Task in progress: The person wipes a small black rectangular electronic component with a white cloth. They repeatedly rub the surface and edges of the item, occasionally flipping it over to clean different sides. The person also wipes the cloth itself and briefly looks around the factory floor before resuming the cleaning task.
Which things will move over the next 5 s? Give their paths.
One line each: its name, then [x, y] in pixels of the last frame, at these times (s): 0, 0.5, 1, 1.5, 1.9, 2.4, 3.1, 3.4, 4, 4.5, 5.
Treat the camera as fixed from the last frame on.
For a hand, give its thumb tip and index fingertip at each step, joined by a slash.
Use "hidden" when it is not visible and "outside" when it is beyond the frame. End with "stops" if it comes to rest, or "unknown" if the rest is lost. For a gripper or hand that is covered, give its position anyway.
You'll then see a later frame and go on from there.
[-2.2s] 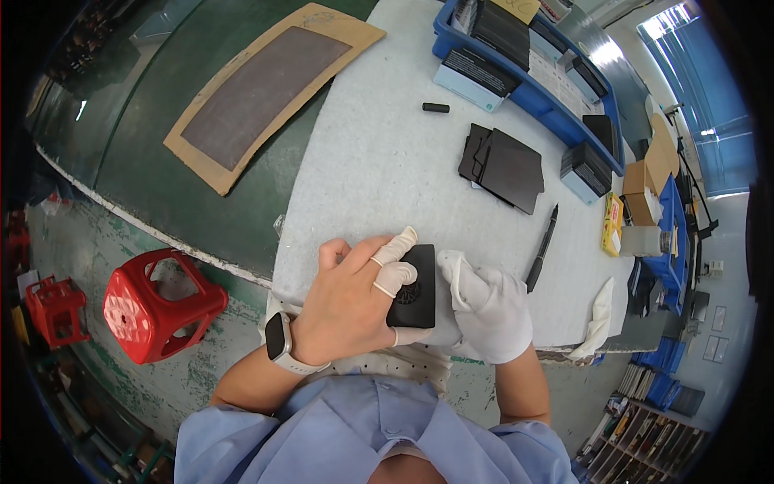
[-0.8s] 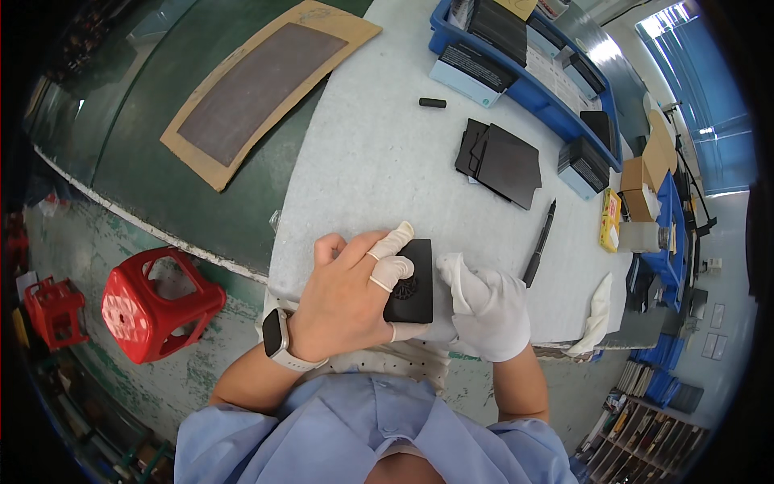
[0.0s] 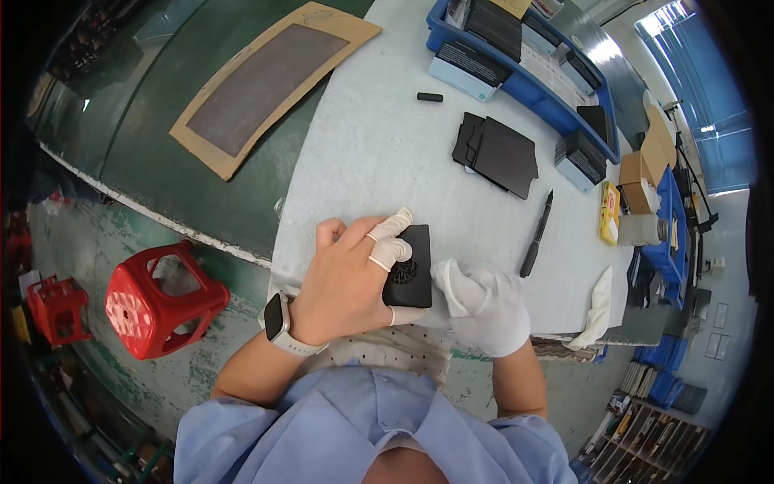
stained white wiping cloth: [453, 289] [461, 297] [455, 313] [496, 297] [479, 302] [470, 313] [593, 297] [629, 283] [638, 282] [616, 319] [586, 328]
left hand: [415, 302]/[402, 251] [413, 304]/[401, 255] [415, 300]/[400, 250] [417, 310]/[406, 245] [429, 317]/[439, 290] [430, 303]/[436, 290] [417, 327]/[419, 219] [406, 327]/[417, 216] [412, 325]/[410, 213] [405, 308]/[396, 209] [405, 304]/[394, 203]
right hand: [449, 285]/[444, 266] [450, 292]/[448, 280] [455, 311]/[441, 292] [504, 285]/[485, 254] [529, 294]/[469, 254] [543, 297]/[460, 296] [664, 252]/[663, 238] [668, 234]/[661, 234] [669, 239]/[666, 227] [648, 303]/[645, 288] [602, 302]/[601, 307]

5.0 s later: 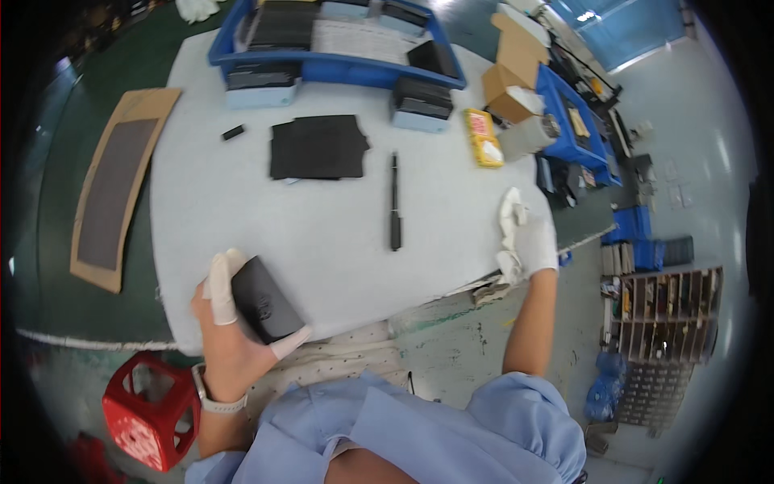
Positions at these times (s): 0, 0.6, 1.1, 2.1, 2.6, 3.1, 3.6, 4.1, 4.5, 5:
stained white wiping cloth: [520, 254] [523, 255] [328, 271] [319, 267] [316, 256] [321, 265] [319, 267] [333, 278] [320, 266] [323, 269]
left hand: [300, 327]/[228, 253] [310, 326]/[265, 294] [311, 327]/[269, 296] [309, 327]/[271, 291] stops
right hand: [524, 223]/[527, 227] [529, 213]/[519, 195] [335, 279]/[320, 267] [328, 271]/[311, 260] [330, 266]/[311, 248] [326, 269]/[297, 253] [325, 272]/[292, 257] [335, 287]/[306, 273] [323, 272]/[301, 257] [335, 279]/[324, 271]

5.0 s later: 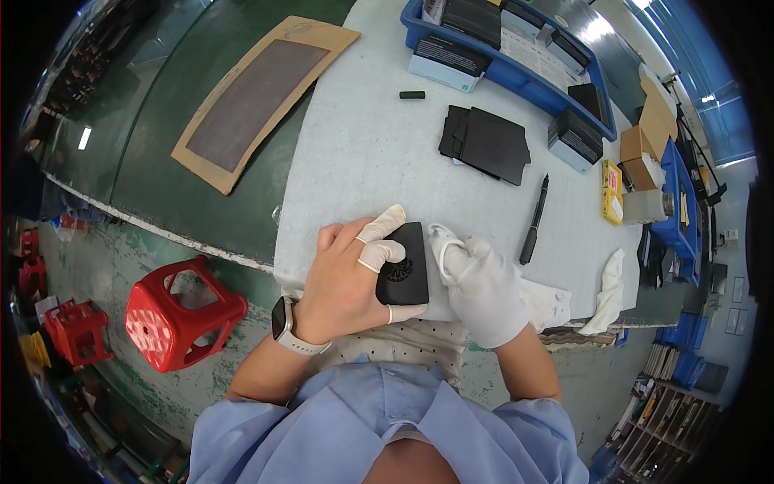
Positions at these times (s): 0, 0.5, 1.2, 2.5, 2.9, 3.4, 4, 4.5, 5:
black rectangular card with round emblem: [404, 265] [404, 266] [404, 266] [400, 264] [400, 262] [382, 243] [384, 265] [385, 276] [376, 258]
stained white wiping cloth: [447, 254] [441, 253] [443, 265] [453, 299] [467, 303] [499, 289] [503, 283] [504, 283] [491, 296]
left hand: [413, 301]/[399, 253] [414, 300]/[398, 252] [415, 302]/[399, 252] [416, 301]/[395, 252] [415, 297]/[391, 242] [359, 307]/[347, 192] [358, 315]/[330, 207] [360, 307]/[346, 216] [414, 343]/[407, 282]
right hand: [454, 268]/[448, 257] [452, 267]/[441, 251] [449, 277]/[443, 262] [451, 311]/[443, 283] [466, 315]/[455, 278] [495, 266]/[485, 249] [499, 263]/[493, 247] [502, 264]/[496, 248] [514, 276]/[485, 254]

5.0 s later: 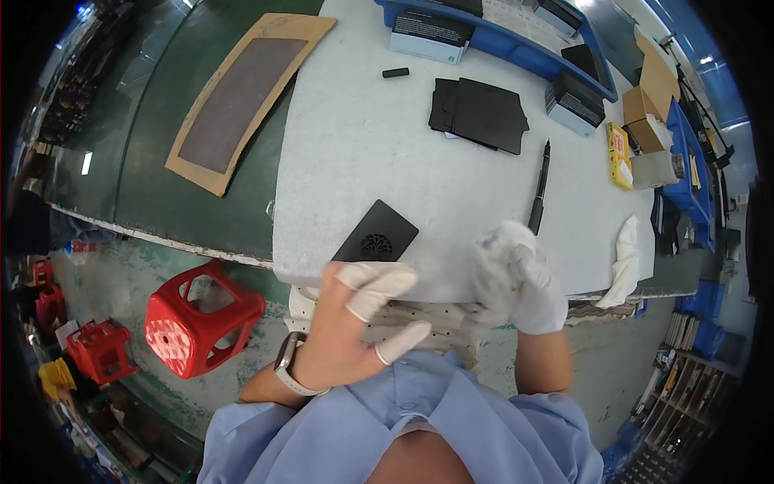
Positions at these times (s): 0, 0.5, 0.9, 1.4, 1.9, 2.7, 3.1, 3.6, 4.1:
black rectangular card with round emblem: [376, 240] [376, 240] [376, 240] [380, 250] [393, 264] [410, 260] stops
stained white wiping cloth: [498, 273] [465, 291] [460, 308] [520, 282] [506, 263] [458, 238] [452, 239] stops
left hand: [421, 328]/[407, 266] [420, 322]/[421, 308] [438, 332]/[438, 331] [348, 275]/[395, 206] [393, 314]/[402, 200] [422, 298]/[401, 257] stops
right hand: [520, 251]/[489, 229] [506, 275]/[473, 278] [501, 305]/[455, 314] [504, 271]/[505, 256] [486, 254]/[475, 232] [466, 236]/[439, 217] [453, 237]/[428, 215] stops

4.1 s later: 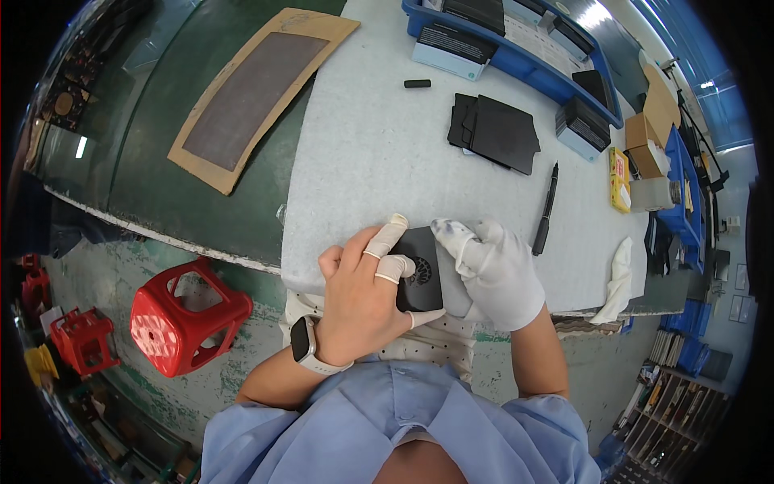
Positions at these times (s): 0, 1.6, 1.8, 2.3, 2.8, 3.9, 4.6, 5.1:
black rectangular card with round emblem: [418, 270] [417, 270] [418, 269] [419, 269] [419, 269] [396, 246] [390, 235] [390, 235]
stained white wiping cloth: [458, 253] [458, 260] [460, 262] [457, 258] [459, 270] [493, 285] [476, 293] [467, 292]
left hand: [431, 307]/[404, 271] [429, 307]/[411, 272] [429, 307]/[411, 271] [429, 306]/[408, 272] [429, 305]/[408, 273] [437, 303]/[412, 237] [426, 298]/[429, 283] [417, 299]/[418, 281]
right hand: [456, 251]/[440, 226] [455, 258]/[442, 238] [457, 261]/[444, 241] [454, 260]/[439, 235] [457, 269]/[444, 253] [508, 278]/[477, 270] [533, 269]/[477, 273] [518, 260]/[461, 260]

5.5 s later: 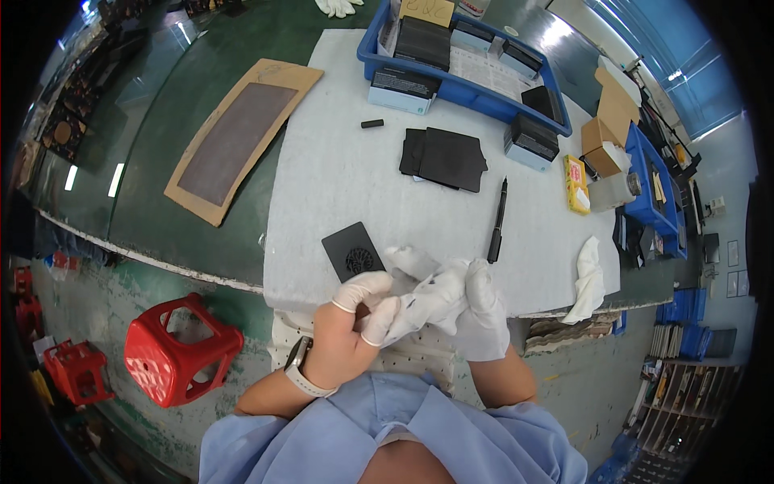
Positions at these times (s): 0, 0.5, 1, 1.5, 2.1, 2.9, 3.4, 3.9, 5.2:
black rectangular card with round emblem: [354, 255] [354, 255] [354, 264] [357, 264] [360, 272] [372, 274] stops
stained white wiping cloth: [431, 301] [577, 299] [610, 255] [611, 252] [603, 259] [593, 258] [550, 268] [458, 294] [536, 285]
left hand: [392, 304]/[386, 284] [389, 305]/[386, 281] [364, 297]/[335, 224] [364, 297]/[337, 229] [378, 317]/[346, 232] [388, 316]/[357, 230] [386, 307]/[346, 232] [393, 297]/[349, 231] [391, 305]/[349, 236]
right hand: [499, 263]/[420, 311] [598, 271]/[590, 249] [647, 193]/[634, 190] [638, 191]/[629, 185] [609, 209]/[600, 200] [590, 203]/[582, 204] [542, 266]/[522, 250] [456, 304]/[431, 280] [544, 252]/[535, 241]

